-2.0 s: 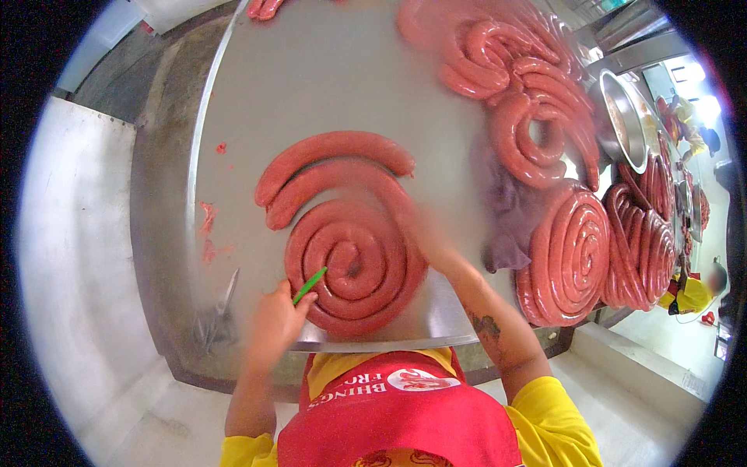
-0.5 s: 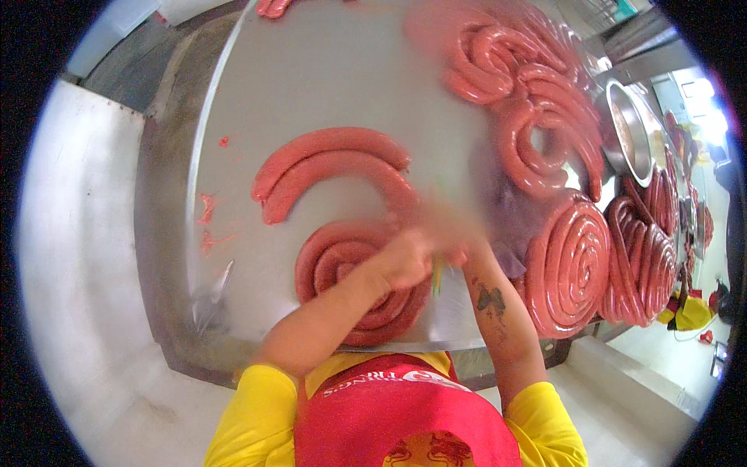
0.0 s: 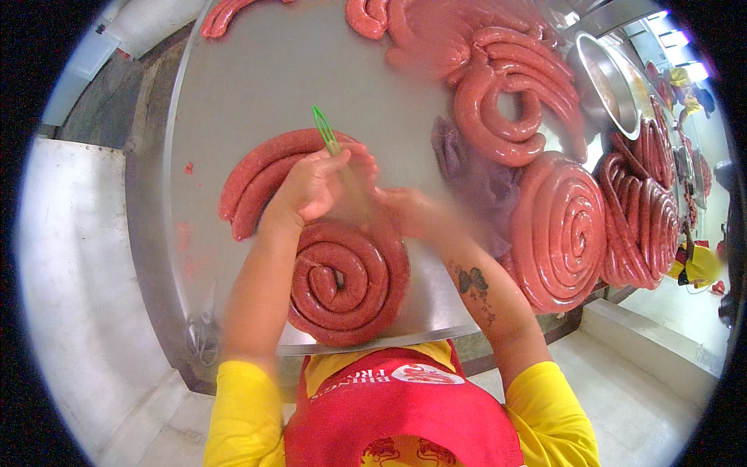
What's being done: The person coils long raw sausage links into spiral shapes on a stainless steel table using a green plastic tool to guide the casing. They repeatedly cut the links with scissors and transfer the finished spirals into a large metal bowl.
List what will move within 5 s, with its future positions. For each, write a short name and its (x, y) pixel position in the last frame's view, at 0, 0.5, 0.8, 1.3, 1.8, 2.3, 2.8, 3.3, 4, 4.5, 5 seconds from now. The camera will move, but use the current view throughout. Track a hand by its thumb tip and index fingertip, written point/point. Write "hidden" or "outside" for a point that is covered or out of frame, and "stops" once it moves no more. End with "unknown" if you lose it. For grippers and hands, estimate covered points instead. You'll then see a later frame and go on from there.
green plastic twine needle: (334, 149) (290, 154) (268, 231) (331, 368) (217, 257) (166, 287) (149, 307) (400, 317) (403, 290) (433, 293) (505, 228)
long coiled raw sausage: (344, 280) (339, 280) (336, 279) (321, 272) (328, 276) (328, 271) (331, 270) (329, 269) (327, 267) (322, 270) (314, 260)
left hand: (345, 150)/(362, 151) (302, 147)/(314, 150) (269, 241)/(267, 219) (346, 337)/(349, 323) (219, 241)/(239, 225) (153, 278)/(169, 260) (134, 299)/(147, 278) (406, 355)/(426, 352) (413, 308)/(430, 307) (440, 318)/(456, 318) (525, 219)/(528, 236)
right hand: (375, 185)/(357, 203) (361, 191)/(352, 205) (356, 189)/(360, 203) (364, 170)/(352, 168) (356, 188)/(359, 165) (374, 204)/(380, 180) (367, 196)/(374, 211) (377, 198)/(371, 193) (379, 220)/(384, 233) (387, 186)/(376, 194) (382, 189)/(381, 198)

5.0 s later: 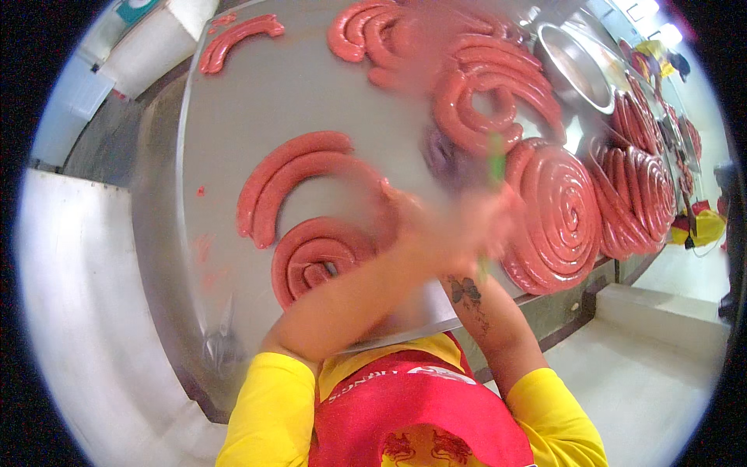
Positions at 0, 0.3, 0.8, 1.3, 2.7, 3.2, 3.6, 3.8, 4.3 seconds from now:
green plastic twine needle: (491, 204) (346, 103) (349, 27) (328, 35) (358, 164) (342, 92) (237, 46) (247, 46) (238, 35)
left hand: (507, 193)/(514, 210) (348, 82)/(362, 92) outside outside (333, 170)/(346, 153) (353, 92)/(356, 98) (247, 18)/(256, 29) (260, 11)/(265, 27) (258, 4)/(265, 16)
right hand: (381, 195)/(382, 205) (403, 170)/(367, 192) (380, 181)/(364, 207) (370, 189)/(364, 207) (367, 190)/(360, 170) (364, 184)/(368, 192) (358, 205)/(362, 205) (364, 193)/(364, 187) (358, 192)/(363, 187)

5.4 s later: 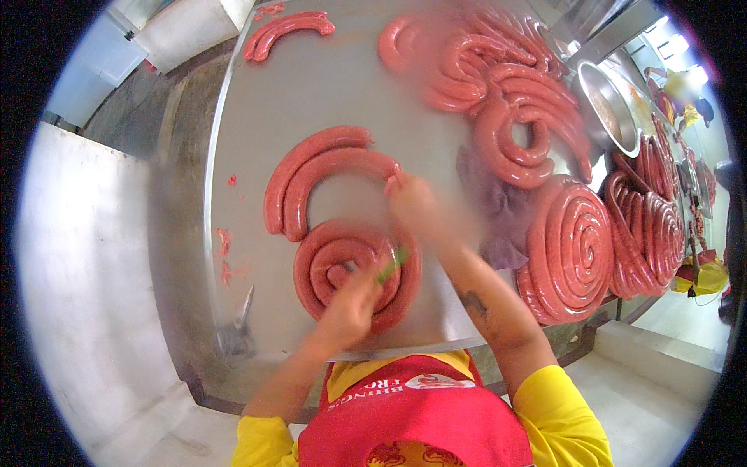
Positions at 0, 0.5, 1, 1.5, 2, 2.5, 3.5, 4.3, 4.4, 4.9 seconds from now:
green plastic twine needle: (388, 270) (401, 157) (230, 97) (370, 159) (420, 138) (315, 149) (421, 137) (370, 85) (370, 99) (373, 171)
left hand: (376, 288)/(382, 264) (395, 174)/(407, 161) (241, 81)/(247, 89) (345, 167)/(353, 151) (419, 152)/(415, 144) (306, 169)/(301, 156) (412, 151)/(414, 144) (338, 98)/(340, 100) (320, 113)/(314, 113) (368, 180)/(381, 161)
right hand: (391, 187)/(389, 194) (387, 191)/(389, 192) (391, 173)/(383, 185) (391, 186)/(388, 174) (392, 180)/(389, 184) (406, 165)/(397, 172) (390, 183)/(390, 186) (365, 181)/(369, 182) (369, 188)/(370, 190) (373, 186)/(376, 188)

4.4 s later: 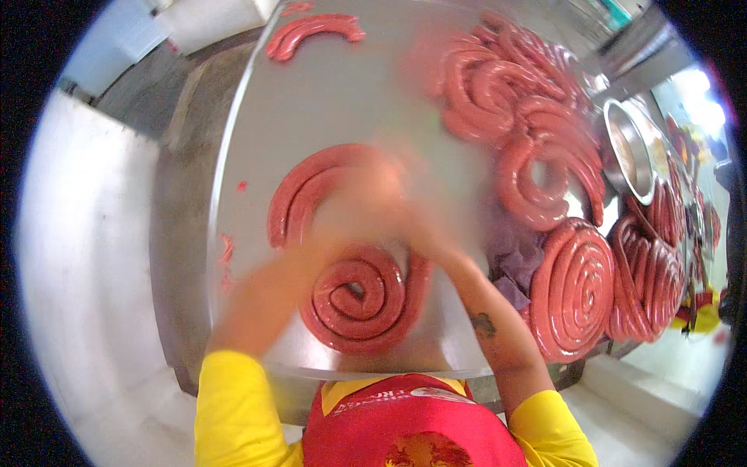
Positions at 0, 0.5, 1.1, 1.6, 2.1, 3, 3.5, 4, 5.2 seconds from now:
green plastic twine needle: (402, 125) (394, 199) (402, 186) (394, 223) (363, 245) (317, 296) (310, 304) (345, 328) (322, 333)
long coiled raw sausage: (362, 294) (362, 292) (365, 289) (367, 294) (378, 289) (388, 293) (389, 295) (388, 289) (382, 311)
left hand: (347, 130)/(341, 128) (388, 208)/(403, 190) (394, 201)/(406, 185) (400, 226)/(401, 219) (350, 245)/(354, 240) (302, 304)/(308, 292) (298, 314)/(307, 289) (344, 323)/(358, 316) (311, 343)/(321, 329)
right hand: (387, 213)/(386, 213) (391, 212)/(393, 213) (425, 238)/(426, 240) (414, 308)/(441, 274) (430, 254)/(424, 227) (308, 280)/(298, 285) (309, 271)/(300, 274) (320, 263)/(307, 262) (353, 247)/(344, 249)

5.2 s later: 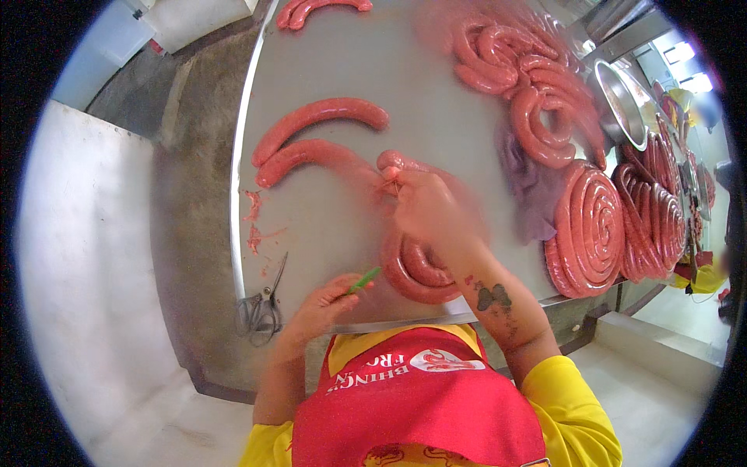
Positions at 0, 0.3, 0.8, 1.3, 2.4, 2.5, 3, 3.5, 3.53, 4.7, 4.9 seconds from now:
green plastic twine needle: (360, 284) (334, 244) (309, 224) (271, 167) (378, 198) (388, 203) (285, 153) (297, 275) (328, 291) (54, 149) (127, 148)
left hand: (350, 296)/(358, 280) (329, 258)/(329, 241) (295, 237)/(304, 222) (276, 208)/(285, 193) (354, 209)/(362, 191) (371, 210)/(378, 190) (312, 175)/(320, 159) (271, 280)/(277, 281) (301, 298)/(308, 298) (88, 141)/(99, 126) (260, 241)/(266, 247)
right hand: (395, 177)/(385, 180) (411, 208)/(415, 189) (414, 205)/(414, 193) (402, 206)/(404, 195) (390, 221)/(386, 213) (390, 223)/(388, 212) (369, 211)/(366, 216) (375, 192)/(380, 192) (374, 191)/(378, 191) (359, 198)/(360, 198) (382, 167)/(380, 172)

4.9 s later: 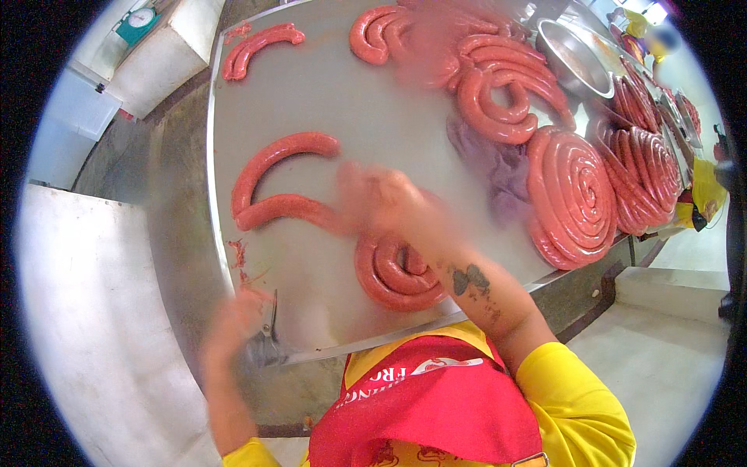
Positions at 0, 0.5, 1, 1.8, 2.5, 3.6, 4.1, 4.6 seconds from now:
green plastic twine needle: (112, 238) (313, 218) (107, 193) (311, 218) (92, 190) (288, 345) (330, 293) (325, 289)
long coiled raw sausage: (406, 252) (407, 250) (407, 248) (406, 251) (404, 250) (392, 265) (390, 268) (386, 270)
black-handled scissors: (268, 334) (268, 334) (268, 334) (268, 334) (268, 334) (265, 356) (306, 335) (308, 318)
left hand: (244, 289)/(254, 291) (296, 229)/(298, 209) (129, 193)/(146, 183) (295, 233)/(298, 211) (108, 186)/(119, 172) (297, 371)/(280, 350) (325, 339)/(321, 309) (323, 326)/(323, 300)
right hand: (339, 194)/(339, 198) (336, 224)/(338, 218) (337, 225)/(337, 226) (340, 224)/(339, 216) (333, 238)/(330, 238) (351, 256)/(337, 242) (352, 277)/(335, 259) (348, 284)/(328, 252)

